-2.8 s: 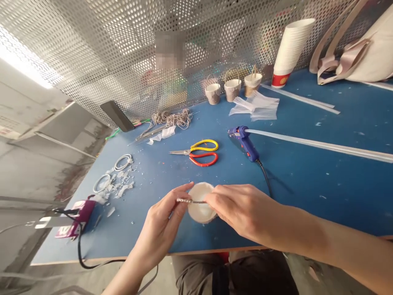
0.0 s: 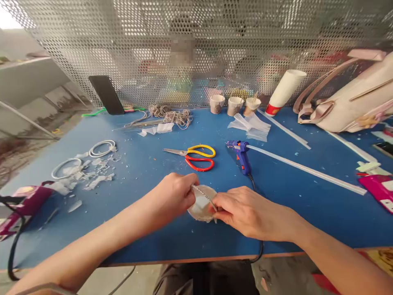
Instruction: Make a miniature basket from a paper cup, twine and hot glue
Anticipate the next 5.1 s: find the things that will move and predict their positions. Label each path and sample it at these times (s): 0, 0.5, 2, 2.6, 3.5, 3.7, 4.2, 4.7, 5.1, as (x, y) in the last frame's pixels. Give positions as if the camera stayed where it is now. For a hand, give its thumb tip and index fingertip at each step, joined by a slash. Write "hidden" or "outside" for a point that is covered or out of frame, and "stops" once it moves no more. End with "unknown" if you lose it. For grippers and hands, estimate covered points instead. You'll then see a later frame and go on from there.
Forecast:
paper cup basket with twine handle: (202, 204) (203, 203) (211, 209) (212, 207) (212, 208) (212, 204) (212, 200) (198, 187) (201, 183)
left hand: (187, 192)/(197, 197) (188, 193)/(201, 183) (188, 211)/(197, 216) (193, 212)/(202, 215) (197, 214)/(210, 195) (201, 211)/(208, 189) (205, 214)/(207, 173) (201, 193)/(185, 162) (200, 197)/(188, 160)
right hand: (217, 213)/(216, 217) (219, 206)/(211, 205) (232, 206)/(227, 215) (232, 204)/(227, 212) (231, 202)/(220, 192) (232, 191)/(222, 181) (234, 187)/(222, 172) (212, 206)/(206, 174) (211, 190)/(206, 168)

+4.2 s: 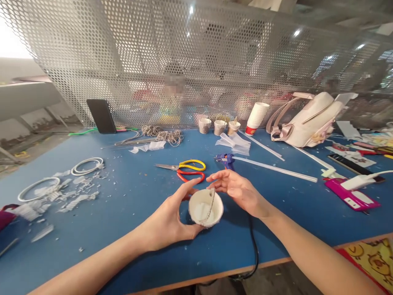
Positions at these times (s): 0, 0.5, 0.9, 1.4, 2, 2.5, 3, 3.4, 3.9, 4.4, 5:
paper cup basket with twine handle: (206, 208) (192, 195) (195, 192) (194, 194) (195, 196) (196, 199) (195, 200) (194, 200) (194, 199) (192, 202) (192, 203)
left hand: (200, 225)/(201, 181) (195, 203)/(181, 169) (194, 209)/(182, 171) (194, 207)/(188, 180) (194, 210)/(190, 185) (195, 211)/(193, 190) (193, 211)/(193, 191) (195, 214)/(194, 187) (186, 197)/(199, 183) (197, 191)/(196, 187) (196, 189)/(193, 189)
right hand: (225, 192)/(214, 179) (206, 214)/(199, 182) (205, 198)/(199, 178) (208, 187)/(201, 182) (206, 182)/(204, 185) (206, 184)/(201, 188) (208, 185)/(203, 194) (207, 185)/(200, 191) (202, 181)/(199, 187) (198, 182)/(194, 188) (197, 183)/(193, 188)

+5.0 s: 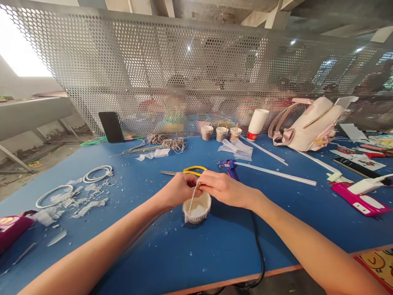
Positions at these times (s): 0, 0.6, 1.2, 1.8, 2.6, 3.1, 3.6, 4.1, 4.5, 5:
paper cup basket with twine handle: (196, 207) (192, 199) (190, 201) (186, 204) (188, 207) (187, 205) (189, 203) (193, 197) (197, 196) (194, 194)
left hand: (200, 194)/(198, 194) (186, 188)/(187, 191) (180, 192)/(178, 194) (175, 195)/(175, 197) (176, 200)/(179, 194) (177, 198)/(181, 194) (175, 199)/(185, 190) (184, 205)/(191, 187) (196, 212)/(195, 185) (189, 207)/(188, 181)
right hand: (201, 188)/(197, 193) (201, 203)/(193, 183) (194, 213)/(189, 183) (191, 218)/(186, 185) (195, 216)/(187, 188) (193, 216)/(186, 188) (196, 212)/(189, 185) (203, 203)/(195, 179) (210, 200)/(202, 181) (210, 197)/(202, 182)

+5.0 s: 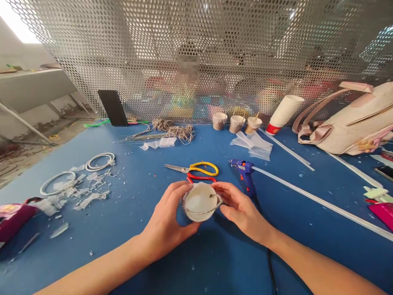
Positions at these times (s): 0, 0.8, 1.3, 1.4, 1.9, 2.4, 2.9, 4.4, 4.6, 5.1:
paper cup basket with twine handle: (200, 202) (207, 214) (205, 214) (206, 214) (198, 201) (194, 200) (186, 202) (167, 205) stops
left hand: (194, 215)/(195, 188) (201, 221)/(204, 202) (200, 222)/(204, 202) (199, 221)/(203, 203) (200, 213)/(191, 188) (190, 220)/(187, 184) (184, 215)/(175, 195) (174, 216)/(172, 191) (170, 216)/(170, 195) (164, 216)/(168, 198)
right hand: (219, 208)/(211, 188) (214, 206)/(213, 203) (213, 210)/(215, 197) (212, 210)/(214, 196) (220, 197)/(218, 187) (211, 209)/(200, 189) (206, 205)/(198, 189) (163, 198)/(158, 198) (158, 191)/(163, 196) (160, 186)/(160, 193)

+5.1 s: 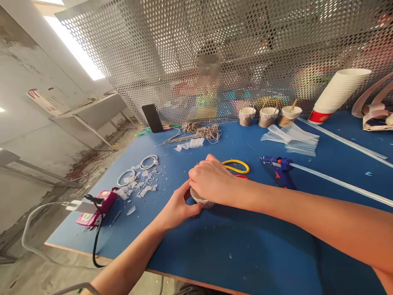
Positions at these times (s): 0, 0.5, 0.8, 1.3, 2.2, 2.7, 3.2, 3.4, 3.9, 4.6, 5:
paper cup basket with twine handle: (202, 196) (203, 196) (204, 196) (206, 192) (212, 195) (211, 196) (212, 195) (211, 195) (213, 197) (211, 200) (210, 200)
left hand: (201, 206)/(203, 190) (200, 206)/(203, 192) (202, 206)/(203, 189) (203, 206)/(198, 178) (200, 197)/(203, 197) (197, 194)/(202, 196) (197, 196)/(202, 197) (196, 193)/(200, 193) (200, 198)/(202, 204) (200, 211)/(203, 204) (203, 213)/(204, 191)
right hand: (196, 179)/(196, 186) (194, 180)/(196, 186) (190, 180)/(193, 186) (222, 180)/(215, 175) (214, 214)/(216, 179) (213, 209)/(216, 182) (214, 208)/(217, 182) (214, 208)/(217, 183) (222, 196)/(220, 179) (218, 191)/(219, 184) (221, 203)/(209, 205)

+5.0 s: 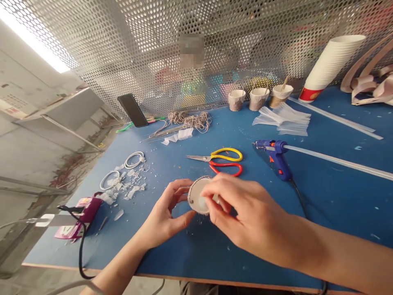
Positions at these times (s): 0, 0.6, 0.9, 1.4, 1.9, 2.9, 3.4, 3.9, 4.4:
left hand: (195, 211)/(194, 186) (193, 205)/(190, 188) (194, 204)/(190, 190) (194, 204)/(190, 191) (194, 204)/(191, 191) (192, 203)/(198, 192) (195, 204)/(197, 198) (198, 203)/(202, 207) (199, 206)/(203, 211)
right hand: (211, 202)/(197, 205) (191, 190)/(198, 199) (193, 191)/(198, 201) (193, 193)/(198, 199) (194, 193)/(196, 197) (193, 187)/(199, 186) (207, 218)/(203, 214) (215, 212)/(204, 213) (216, 213)/(207, 215)

